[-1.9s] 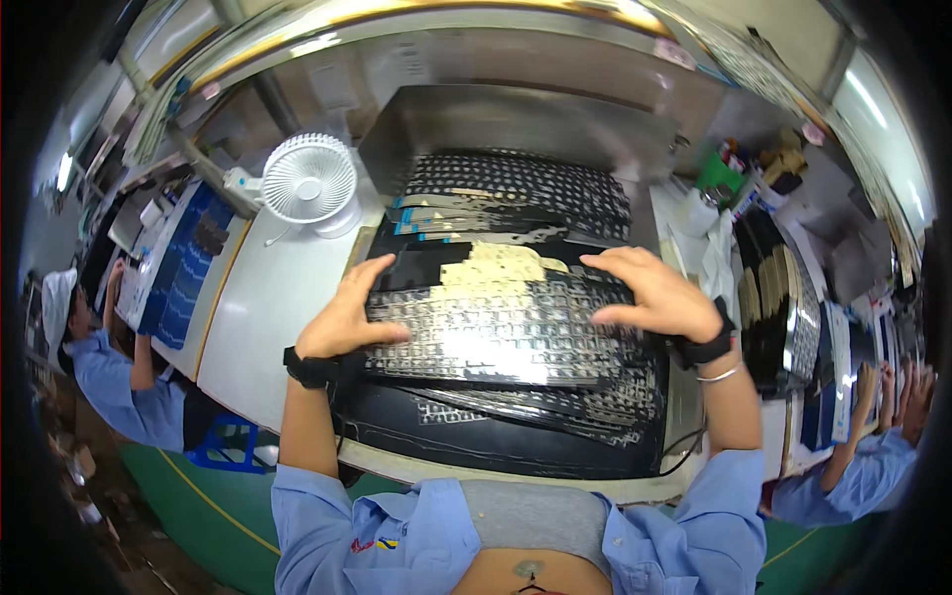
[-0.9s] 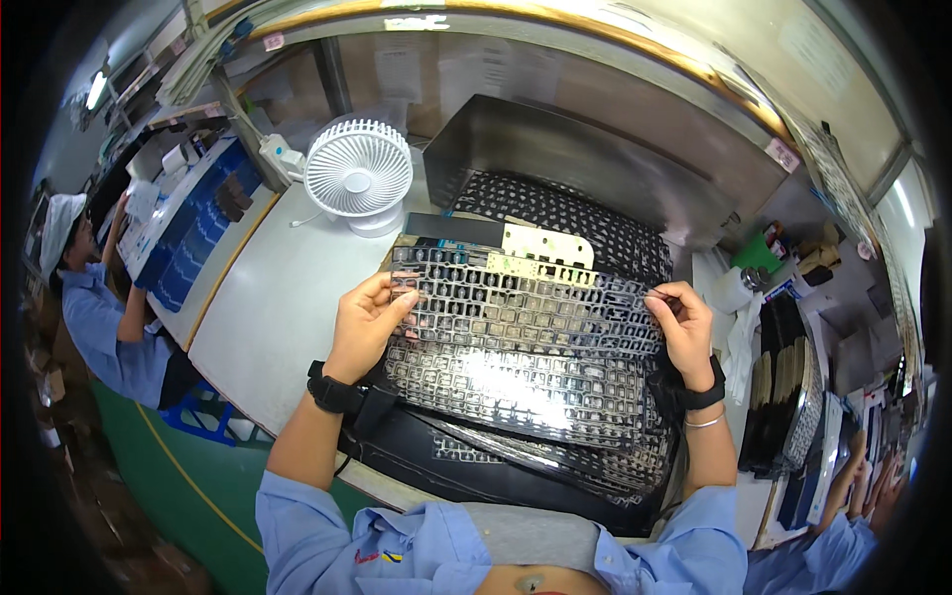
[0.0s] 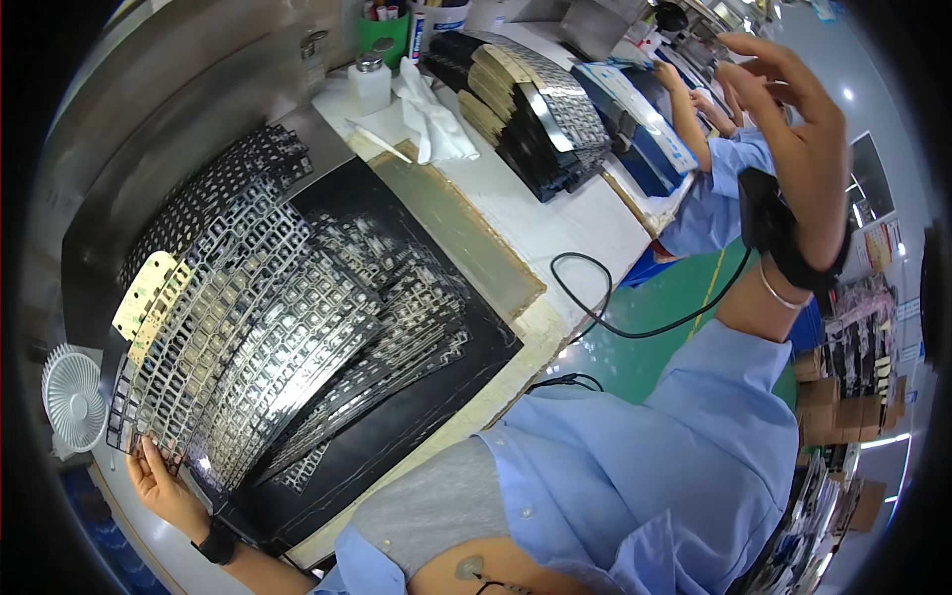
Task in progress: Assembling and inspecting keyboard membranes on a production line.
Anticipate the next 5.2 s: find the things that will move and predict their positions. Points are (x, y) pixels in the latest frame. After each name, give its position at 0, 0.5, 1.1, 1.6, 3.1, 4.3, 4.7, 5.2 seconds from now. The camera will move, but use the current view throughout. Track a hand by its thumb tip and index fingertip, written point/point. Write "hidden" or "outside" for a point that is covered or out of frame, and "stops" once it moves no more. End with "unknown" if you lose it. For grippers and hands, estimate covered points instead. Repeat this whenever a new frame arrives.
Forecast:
perforated keyboard membrane with ribbon tail: (201, 305) (189, 302) (209, 307) (228, 330) (241, 303) (251, 280) (254, 284) (227, 255)
left hand: (145, 446)/(137, 430) (140, 443)/(133, 428) (146, 450)/(134, 434) (151, 447)/(143, 435) (153, 434)/(148, 419) (152, 434)/(160, 416) (154, 436)/(139, 418) (147, 431)/(130, 415)
right hand: (736, 91)/(725, 58) (829, 202)/(834, 179) (295, 193)/(298, 187) (249, 195)/(239, 176) (289, 184)/(276, 189) (300, 177)/(291, 174) (310, 168)/(303, 177) (283, 155)/(275, 147)

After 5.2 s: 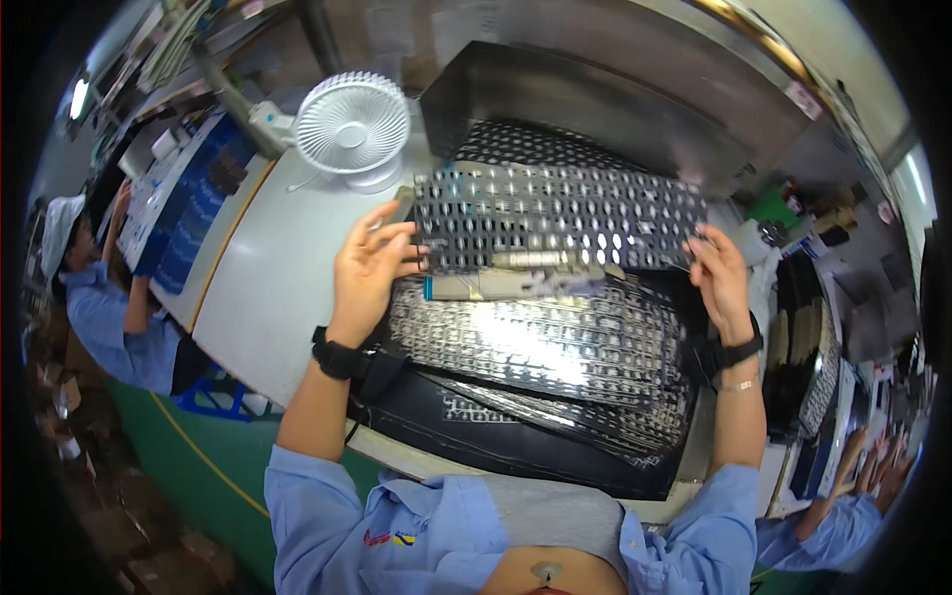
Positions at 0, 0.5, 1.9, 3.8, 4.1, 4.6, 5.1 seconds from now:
perforated keyboard membrane with ribbon tail: (558, 219) (574, 168) stops
perforated keyboard membrane with ribbon tail: (535, 342) (535, 342) (539, 299) (516, 361) (515, 362) (548, 348) (538, 257)
left hand: (402, 239)/(396, 208) (386, 243)/(369, 201) (411, 253)/(406, 250) (412, 365)/(485, 334) (416, 373)/(477, 338) (439, 338)/(456, 306) (416, 259)/(430, 233)
right hand: (697, 241)/(692, 225) (727, 310)/(708, 245) (670, 280)/(671, 273) (576, 342)/(580, 319) (578, 339)/(583, 326) (578, 458)/(558, 441) (726, 299)/(729, 299)

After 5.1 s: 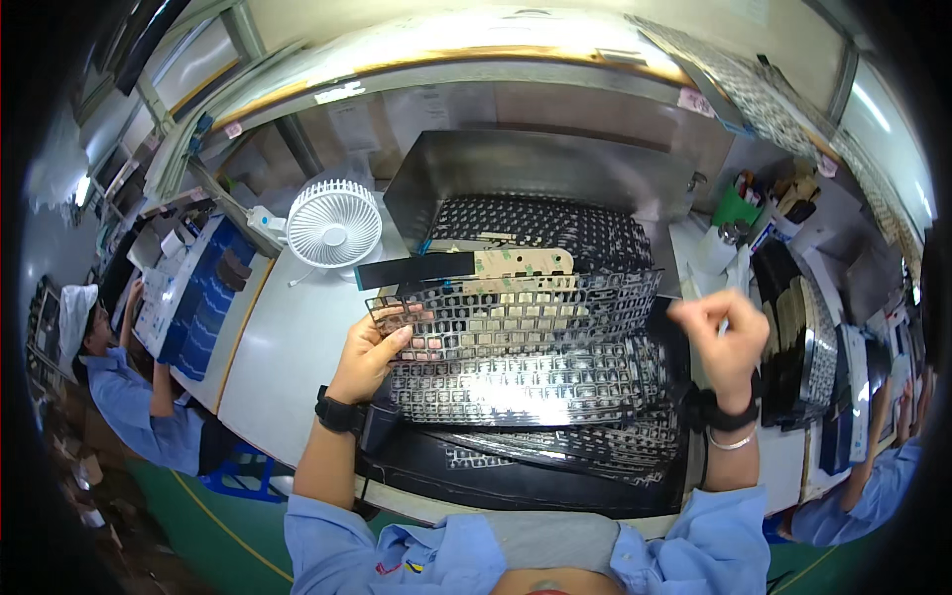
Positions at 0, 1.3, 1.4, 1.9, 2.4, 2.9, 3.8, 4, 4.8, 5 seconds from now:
perforated keyboard membrane with ribbon tail: (513, 312) (523, 301) (522, 301) (527, 303) (528, 229) (538, 223) stops
perforated keyboard membrane with ribbon tail: (521, 387) (521, 387) (521, 387) (521, 387) (521, 387) (511, 373) (496, 308) (503, 309) (510, 286) (517, 316)
left hand: (405, 329)/(415, 306) (391, 317)/(413, 321) (392, 317)/(414, 322) (404, 322)/(398, 289) (388, 310)/(381, 284) (421, 350)/(413, 337) (392, 323)/(396, 312) (393, 320)/(394, 309) (390, 318)/(411, 316) (392, 318)/(409, 311)
right hand: (683, 312)/(687, 311) (652, 278)/(645, 268) (654, 278)/(647, 269) (665, 281)/(658, 275) (650, 254)/(643, 244) (617, 341)/(617, 322) (626, 298)/(613, 283) (621, 315)/(606, 292) (655, 275)/(652, 264) (659, 276)/(657, 268)

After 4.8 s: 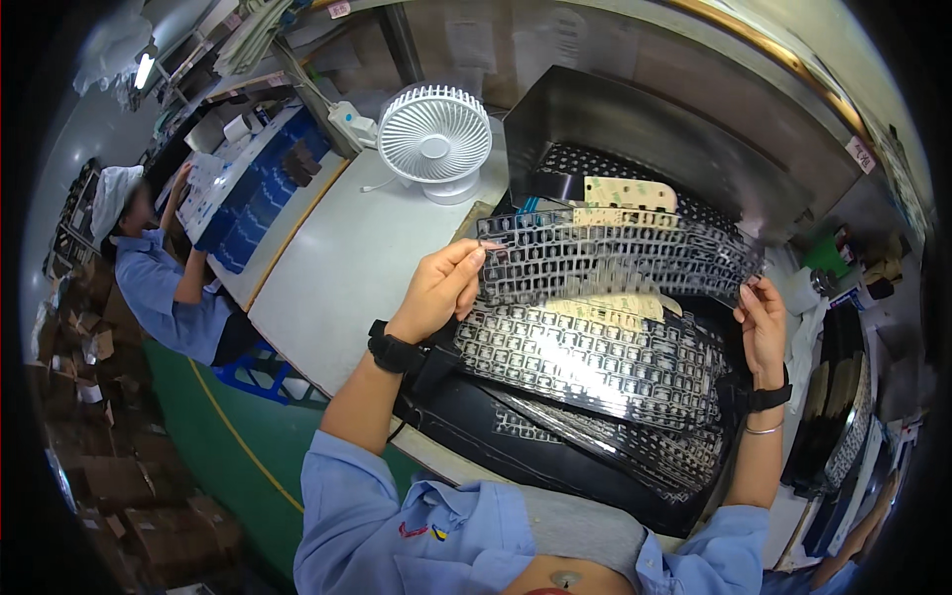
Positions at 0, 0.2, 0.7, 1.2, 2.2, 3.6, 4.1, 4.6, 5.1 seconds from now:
perforated keyboard membrane with ribbon tail: (617, 257) (616, 291) (614, 254) hidden hidden hidden hidden hidden hidden
perforated keyboard membrane with ribbon tail: (592, 364) (592, 364) (592, 364) (587, 357) (600, 292) (612, 296) (601, 280) (649, 193) (649, 193)
perforated keyboard membrane with ribbon tail: hidden hidden hidden hidden (590, 368) (590, 368) (590, 368) (590, 368) (593, 317)
left hand: (475, 255)/(497, 258) (479, 256)/(498, 253) (485, 255)/(478, 218) (501, 331)/(503, 281) (478, 271)/(484, 253) (475, 258)/(492, 254) (480, 259)/(486, 235) (492, 289)/(492, 246) (481, 260)/(477, 254)
right hand: (745, 291)/(745, 279) (747, 294)/(748, 285) (745, 278)/(740, 263) (688, 383)/(689, 322) (726, 307)/(722, 294) (748, 293)/(746, 284) (735, 292)/(734, 265) (718, 286)/(718, 259) (709, 317)/(709, 311)

